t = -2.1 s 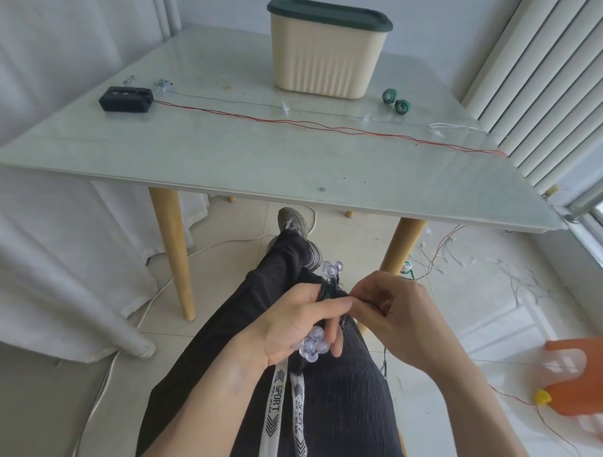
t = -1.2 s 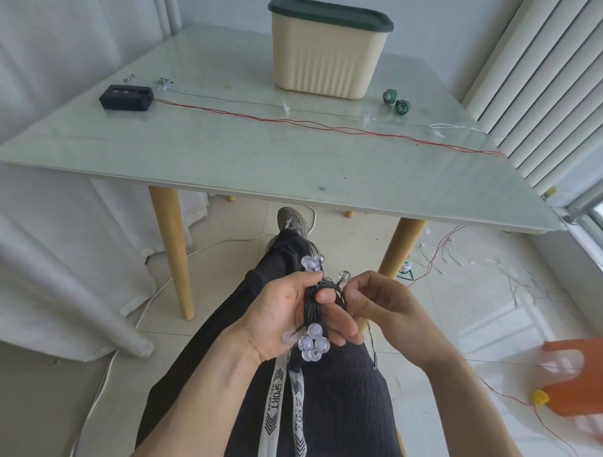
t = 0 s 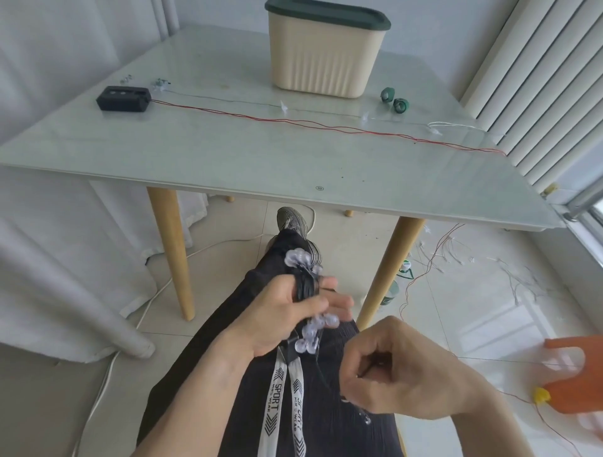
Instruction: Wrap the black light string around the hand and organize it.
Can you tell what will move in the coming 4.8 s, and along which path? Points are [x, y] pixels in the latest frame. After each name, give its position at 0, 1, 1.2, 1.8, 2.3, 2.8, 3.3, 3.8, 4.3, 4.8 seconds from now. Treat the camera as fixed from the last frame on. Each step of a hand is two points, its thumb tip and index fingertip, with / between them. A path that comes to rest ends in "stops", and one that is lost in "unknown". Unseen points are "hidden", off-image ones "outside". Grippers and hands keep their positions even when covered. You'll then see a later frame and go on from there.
black light string with clear bulbs and solar panel: [305, 298] [301, 293] [301, 294] [305, 298] [313, 311] [307, 301] [285, 280] [318, 307] [306, 297] [319, 312]
left hand: [327, 300]/[335, 287] [327, 282]/[338, 282] [331, 287]/[333, 279] [333, 289]/[343, 286] [327, 305]/[344, 329] [327, 277]/[345, 293] [297, 261]/[315, 256] [338, 292]/[348, 311] [337, 288]/[337, 298] [338, 318]/[349, 336]
right hand: [347, 383]/[356, 399] [375, 282]/[364, 295] [368, 289]/[362, 308] [380, 278]/[366, 289] [369, 263]/[361, 282] [358, 275]/[349, 297] [362, 312]/[356, 316] [340, 313]/[340, 327] [337, 324]/[344, 324] [338, 315]/[358, 314]

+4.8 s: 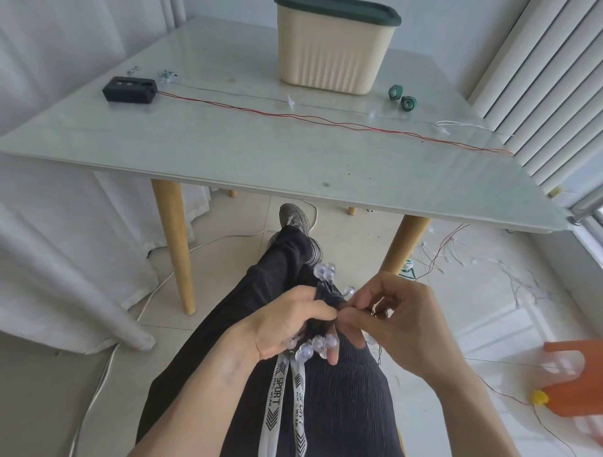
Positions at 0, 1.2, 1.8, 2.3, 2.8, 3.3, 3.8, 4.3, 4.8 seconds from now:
black light string with clear bulbs and solar panel: [323, 309] [293, 284] [319, 301] [317, 301] [320, 305] [311, 292] [315, 294] [321, 309] [286, 281]
left hand: [342, 316]/[353, 334] [303, 259]/[308, 271] [342, 294]/[351, 299] [343, 301]/[351, 300] [348, 307]/[335, 337] [339, 283]/[340, 305] [338, 287]/[349, 303] [354, 303]/[347, 325] [289, 249]/[299, 259]
right hand: [342, 312]/[362, 312] [369, 314]/[379, 330] [358, 311]/[337, 300] [359, 323]/[350, 306] [342, 307]/[350, 288] [332, 320]/[340, 324] [337, 309]/[344, 328] [362, 286]/[362, 303] [354, 314]/[350, 318]

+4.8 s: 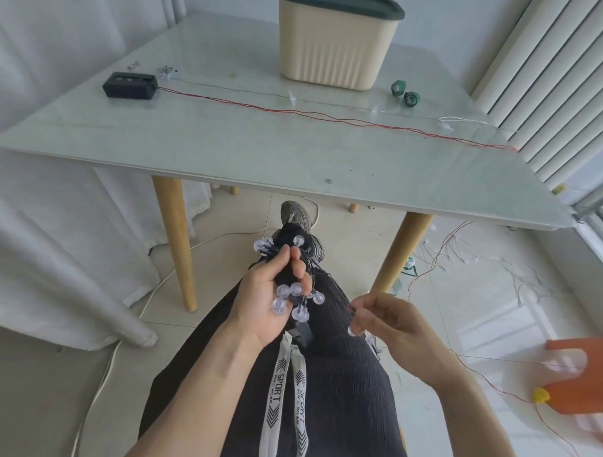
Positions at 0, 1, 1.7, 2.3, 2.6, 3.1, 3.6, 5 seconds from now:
black light string with clear bulbs and solar panel: [287, 278] [329, 315] [324, 299] [334, 309] [319, 295] [284, 266] [318, 290] [329, 304]
left hand: [291, 246]/[301, 256] [352, 298]/[375, 321] [345, 307]/[348, 294] [360, 315]/[356, 344] [333, 276]/[341, 290] [295, 253]/[299, 244] [334, 283]/[344, 271] [348, 321]/[370, 299]
right hand: [356, 311]/[352, 316] [369, 293]/[364, 301] [386, 299]/[374, 309] [360, 293]/[358, 296] [353, 309]/[366, 327] [359, 318]/[357, 308] [356, 362]/[373, 377] [373, 310]/[364, 327]

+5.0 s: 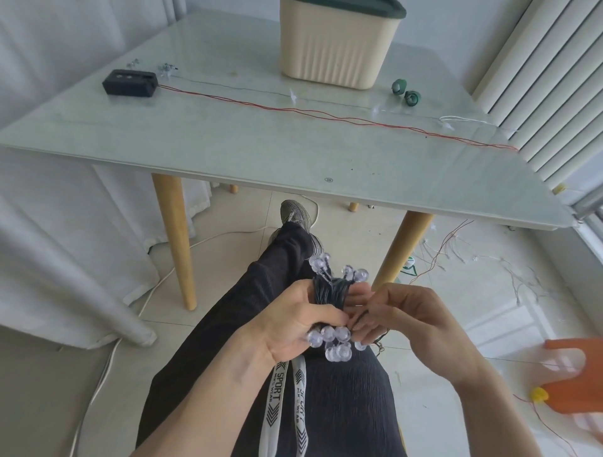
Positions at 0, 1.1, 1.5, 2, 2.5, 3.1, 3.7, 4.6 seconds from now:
black light string with clear bulbs and solar panel: [330, 303] [323, 307] [331, 305] [301, 280] [303, 283] [329, 306] [319, 298] [319, 298]
left hand: [348, 320]/[370, 298] [336, 280]/[347, 311] [348, 288]/[348, 336] [301, 248]/[307, 260] [325, 280]/[337, 261] [354, 306]/[363, 332] [346, 297]/[358, 285] [338, 273]/[348, 291]
right hand: [373, 309]/[365, 326] [345, 314]/[354, 326] [356, 299]/[359, 307] [361, 299]/[357, 324] [344, 352]/[357, 369] [356, 295]/[362, 309] [358, 291]/[364, 313] [348, 303]/[370, 312]

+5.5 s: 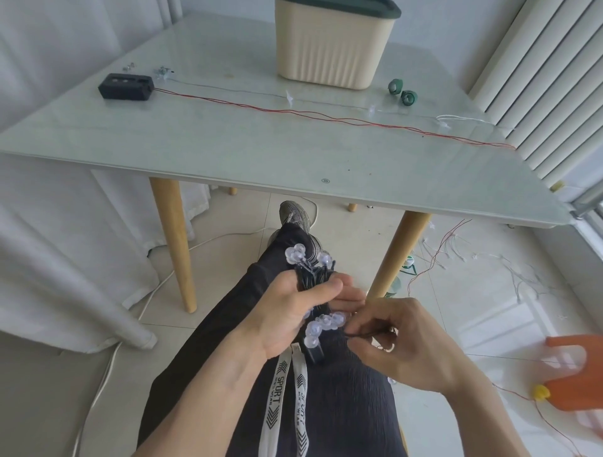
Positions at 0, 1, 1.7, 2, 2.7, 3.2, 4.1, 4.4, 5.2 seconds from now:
black light string with clear bulbs and solar panel: [315, 292] [327, 311] [299, 291] [320, 305] [316, 304] [323, 314] [319, 306] [323, 309] [340, 250]
left hand: [338, 286]/[348, 283] [347, 323]/[346, 343] [317, 266]/[322, 281] [346, 291]/[355, 309] [340, 317]/[356, 304] [348, 312]/[364, 330] [336, 317]/[339, 309] [338, 333]/[356, 333] [361, 246]/[349, 279]
right hand: [354, 341]/[353, 344] [365, 305]/[377, 294] [337, 343]/[341, 357] [353, 314]/[350, 329] [352, 322]/[344, 330] [337, 314]/[357, 299] [340, 336]/[346, 362] [342, 321]/[352, 322] [355, 266]/[349, 233]

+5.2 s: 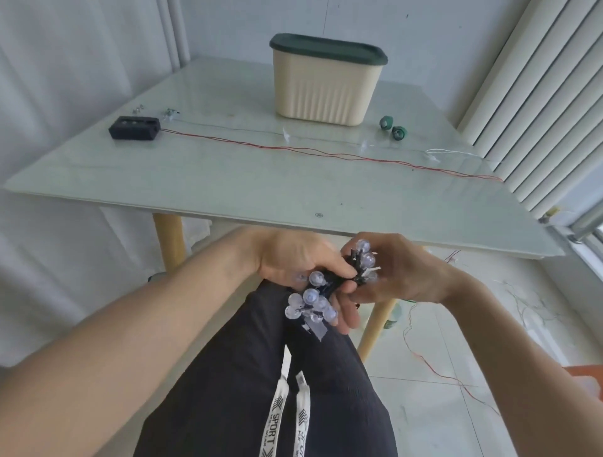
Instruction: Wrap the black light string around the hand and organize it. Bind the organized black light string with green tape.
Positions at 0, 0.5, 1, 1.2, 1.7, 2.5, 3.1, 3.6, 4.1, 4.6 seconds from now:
black light string with clear bulbs and solar panel: [333, 282] [351, 218] [381, 108] [370, 119] [340, 118] [335, 120] [335, 118] [334, 120] [337, 118] [340, 119]
green tape roll: [386, 122] [386, 122] [386, 122] [386, 122] [386, 122] [364, 84] [360, 111] [361, 111] [360, 108] [349, 117]
left hand: [353, 278]/[343, 310] [370, 207]/[362, 235] [396, 74]/[391, 105] [383, 90]/[384, 116] [336, 97]/[337, 110] [333, 98]/[334, 115] [349, 102]/[354, 124] [341, 107]/[345, 119] [359, 101]/[360, 125] [350, 101]/[342, 119]
right hand: [347, 298]/[341, 265] [373, 227]/[371, 213] [390, 117]/[389, 114] [377, 124]/[382, 127] [410, 108]/[404, 100] [362, 92]/[369, 89] [356, 119]/[368, 114] [362, 121]/[351, 108] [349, 114]/[352, 110] [348, 120]/[353, 126]

